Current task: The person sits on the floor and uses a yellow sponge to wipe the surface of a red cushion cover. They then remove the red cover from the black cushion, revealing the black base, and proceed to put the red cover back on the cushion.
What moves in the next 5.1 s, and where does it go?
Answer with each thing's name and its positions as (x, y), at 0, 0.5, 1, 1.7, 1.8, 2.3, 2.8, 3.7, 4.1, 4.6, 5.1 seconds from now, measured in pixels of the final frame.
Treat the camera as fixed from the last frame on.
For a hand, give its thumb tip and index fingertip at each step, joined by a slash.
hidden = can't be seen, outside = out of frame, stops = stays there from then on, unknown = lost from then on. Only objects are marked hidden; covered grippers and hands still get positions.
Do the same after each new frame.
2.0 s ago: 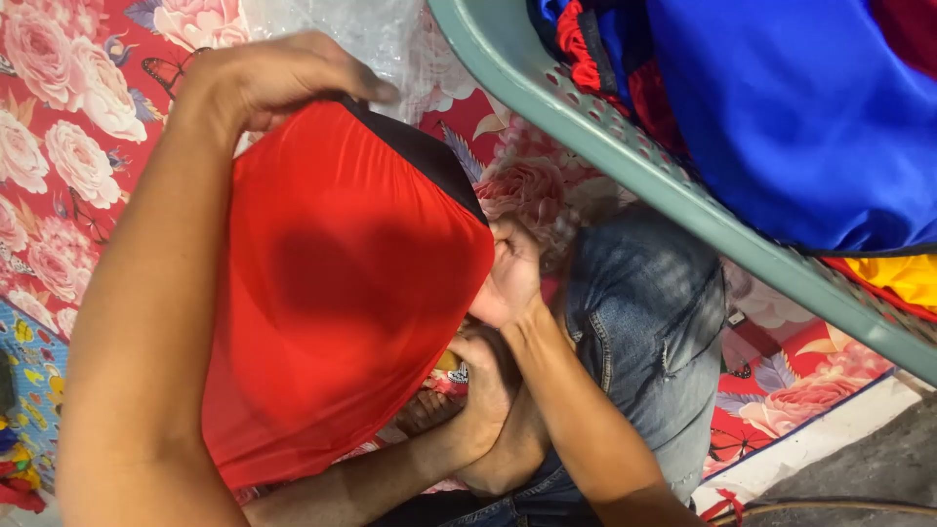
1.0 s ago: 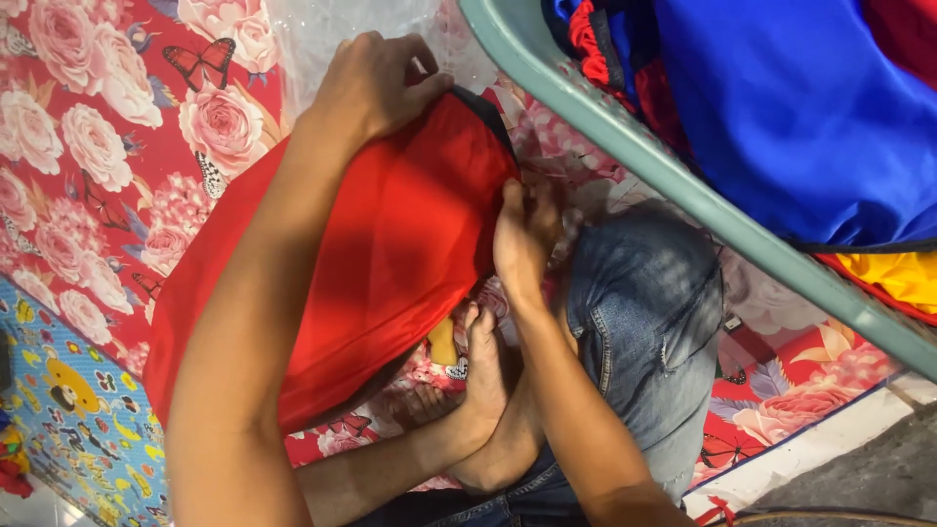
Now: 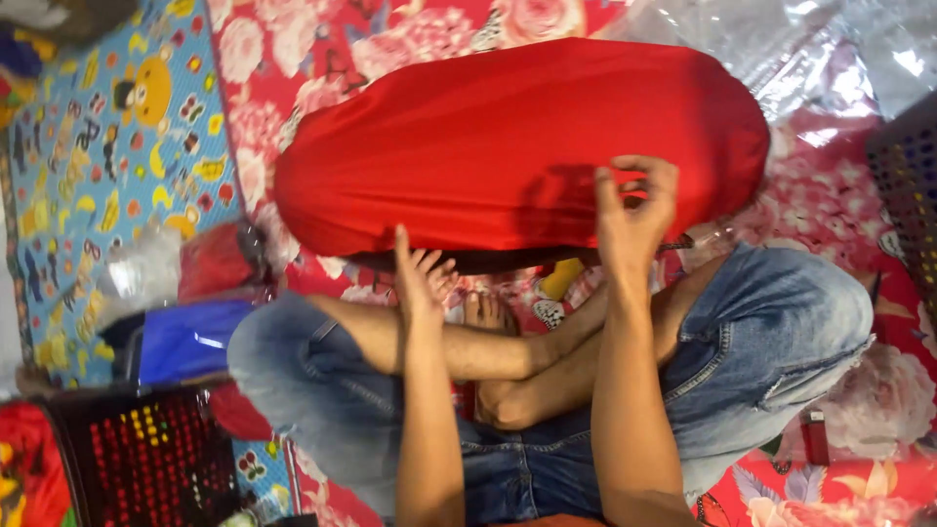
cushion with red cover: (520, 149) (482, 169) (460, 182) (456, 179) (453, 177) (457, 177) (453, 180) (462, 184) stops
yellow sponge: (559, 277) hidden hidden (572, 269) (578, 267) (571, 265) (485, 310) (499, 173) (504, 159) (497, 210) (473, 264)
left hand: (399, 229)/(422, 252) (396, 243)/(409, 248) (417, 265)/(430, 280) (435, 268)/(444, 272) (427, 264)/(436, 269) (423, 258)/(430, 276) (415, 255)/(426, 266) (442, 276)/(466, 277) (450, 273)/(464, 272) (506, 303)/(508, 304) (461, 258)/(460, 254)
right hand: (604, 174)/(618, 161) (467, 260)/(472, 234) (473, 277)/(474, 244) (530, 295)/(541, 276) (541, 295)/(551, 286) (552, 297)/(548, 296) (487, 327)/(478, 319) (499, 213)/(516, 197) (516, 201)/(533, 181) (510, 249)/(516, 231) (500, 297)/(494, 291)

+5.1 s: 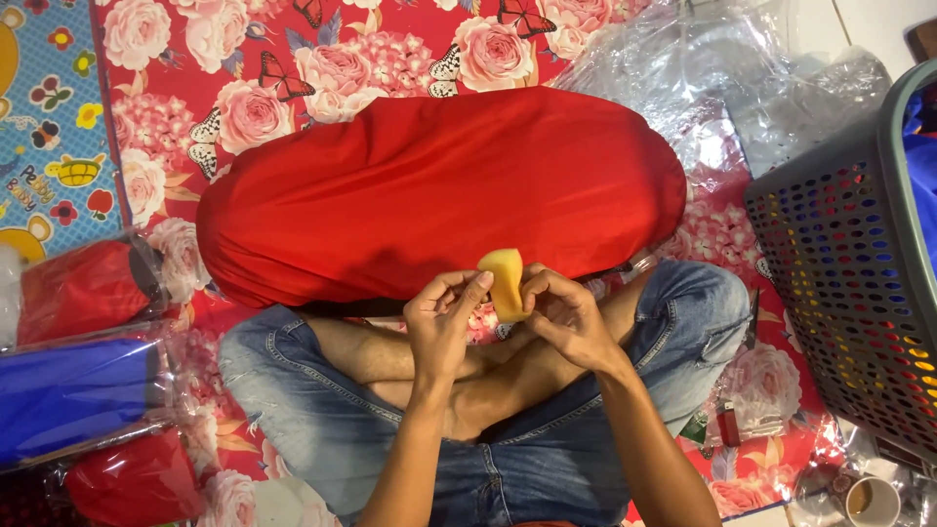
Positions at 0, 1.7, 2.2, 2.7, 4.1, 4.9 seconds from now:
yellow sponge: (504, 283) (575, 234) (575, 233) (586, 220) (616, 179) (646, 137)
right hand: (521, 316)/(521, 309) (577, 267)/(589, 255) (581, 262)/(583, 256) (574, 246)/(583, 234) (633, 188)/(630, 181) (652, 148)/(652, 144)

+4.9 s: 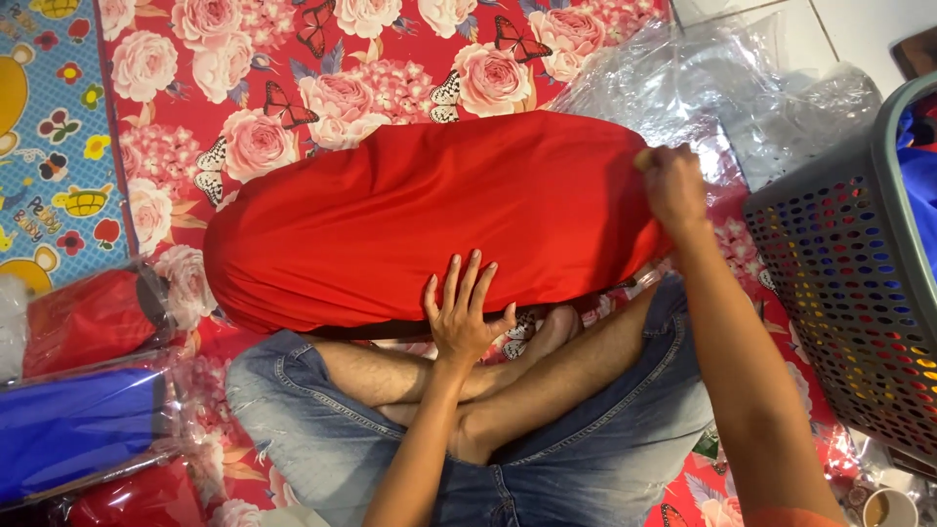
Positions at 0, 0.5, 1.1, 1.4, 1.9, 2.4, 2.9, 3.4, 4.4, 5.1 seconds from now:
yellow sponge: (644, 160) (565, 137) (610, 105) (560, 122) (652, 130) (688, 199) (682, 219) (658, 166) (647, 118) (544, 118)
right hand: (651, 170)/(650, 166) (580, 143)/(577, 136) (609, 111)/(614, 106) (575, 128)/(569, 122) (659, 138)/(661, 133) (690, 200)/(693, 192) (674, 232)/(688, 216) (666, 178)/(667, 166) (646, 122)/(651, 117) (555, 126)/(553, 112)

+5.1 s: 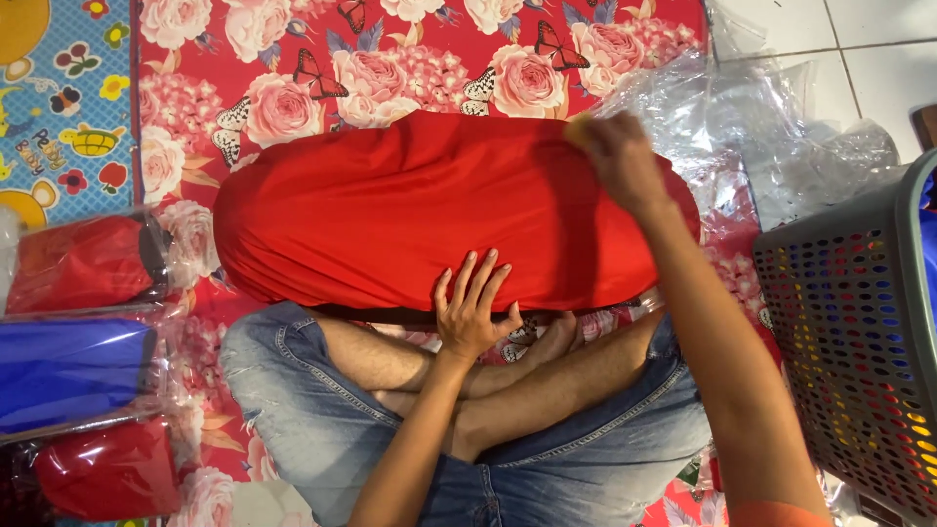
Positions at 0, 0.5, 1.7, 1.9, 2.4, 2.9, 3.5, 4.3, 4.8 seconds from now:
yellow sponge: (578, 132) hidden (606, 199) (693, 214) (596, 247) (571, 270) (598, 278) (334, 248) (529, 222)
left hand: (513, 302)/(511, 264) (512, 305)/(509, 267) (511, 307)/(509, 270) (510, 309)/(508, 273) (511, 308)/(509, 272) (512, 307)/(509, 271) (511, 314)/(507, 291) (408, 315)/(415, 307) (420, 298)/(426, 319)
right hand: (589, 140)/(588, 126) (700, 175)/(704, 175) (614, 214)/(615, 202) (691, 224)/(696, 220) (610, 264)/(610, 252) (579, 290)/(583, 274) (597, 300)/(607, 285) (363, 260)/(349, 250) (538, 237)/(534, 230)

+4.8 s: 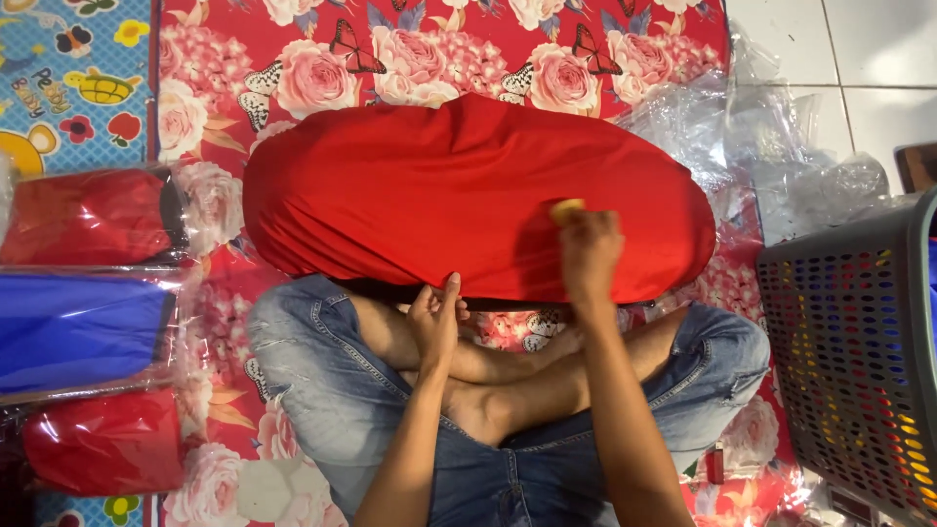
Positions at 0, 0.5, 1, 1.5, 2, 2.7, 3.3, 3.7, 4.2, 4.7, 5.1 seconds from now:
yellow sponge: (567, 212) (384, 188) (589, 140) (426, 129) (565, 80) (622, 110) (585, 161) (460, 211) (639, 272) (632, 269) (629, 269)
left hand: (457, 278)/(459, 299) (452, 282)/(460, 300) (454, 279)/(465, 302) (451, 281)/(462, 303) (452, 279)/(463, 302) (453, 279)/(463, 303) (455, 277)/(466, 300) (416, 281)/(436, 294) (387, 270)/(389, 280) (380, 275)/(383, 274) (372, 285)/(379, 280)
right hand: (573, 227)/(571, 220) (412, 202)/(401, 192) (586, 147)/(586, 141) (441, 137)/(435, 130) (567, 100)/(561, 92) (622, 129)/(617, 120) (582, 179)/(581, 169) (472, 228)/(468, 211) (641, 279)/(650, 268) (632, 276)/(645, 264) (630, 275)/(645, 264)

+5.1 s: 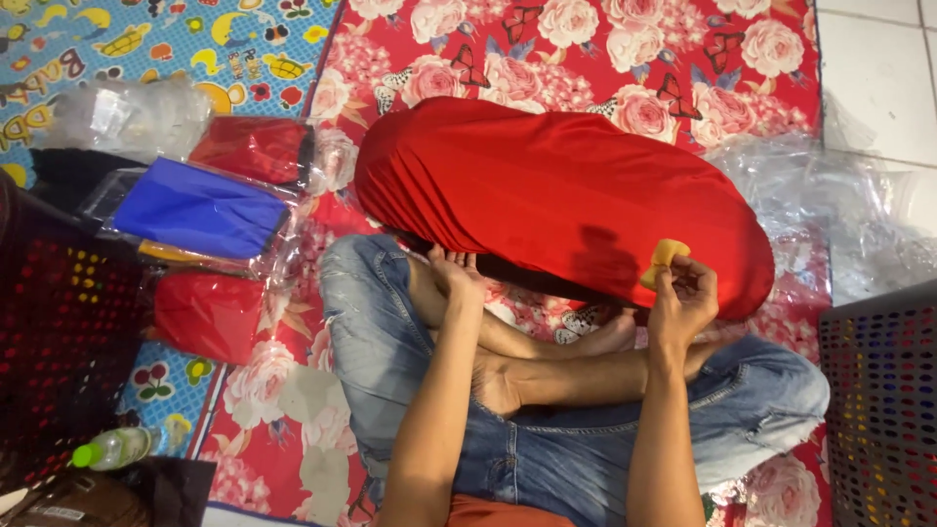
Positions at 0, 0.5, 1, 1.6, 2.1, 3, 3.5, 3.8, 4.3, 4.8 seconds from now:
yellow sponge: (663, 263) (603, 250) (593, 257) (587, 258) (588, 259) (362, 170) (388, 213) (347, 180) (356, 210) hidden
left hand: (434, 241)/(441, 243) (433, 244)/(442, 244) (434, 245)/(439, 245) (425, 250)/(428, 257) (424, 252)/(432, 261) (422, 252)/(443, 254) (425, 249)/(434, 249) (450, 267)/(460, 260) (425, 252)/(439, 254) (416, 246)/(427, 253)
right hand: (663, 269)/(679, 260) (604, 253)/(617, 243) (595, 257)/(604, 250) (590, 258)/(596, 251) (591, 258)/(599, 251) (380, 170)/(370, 175) (401, 212)/(396, 212) (359, 185)/(353, 185) (372, 212)/(370, 211) (396, 243)/(398, 249)

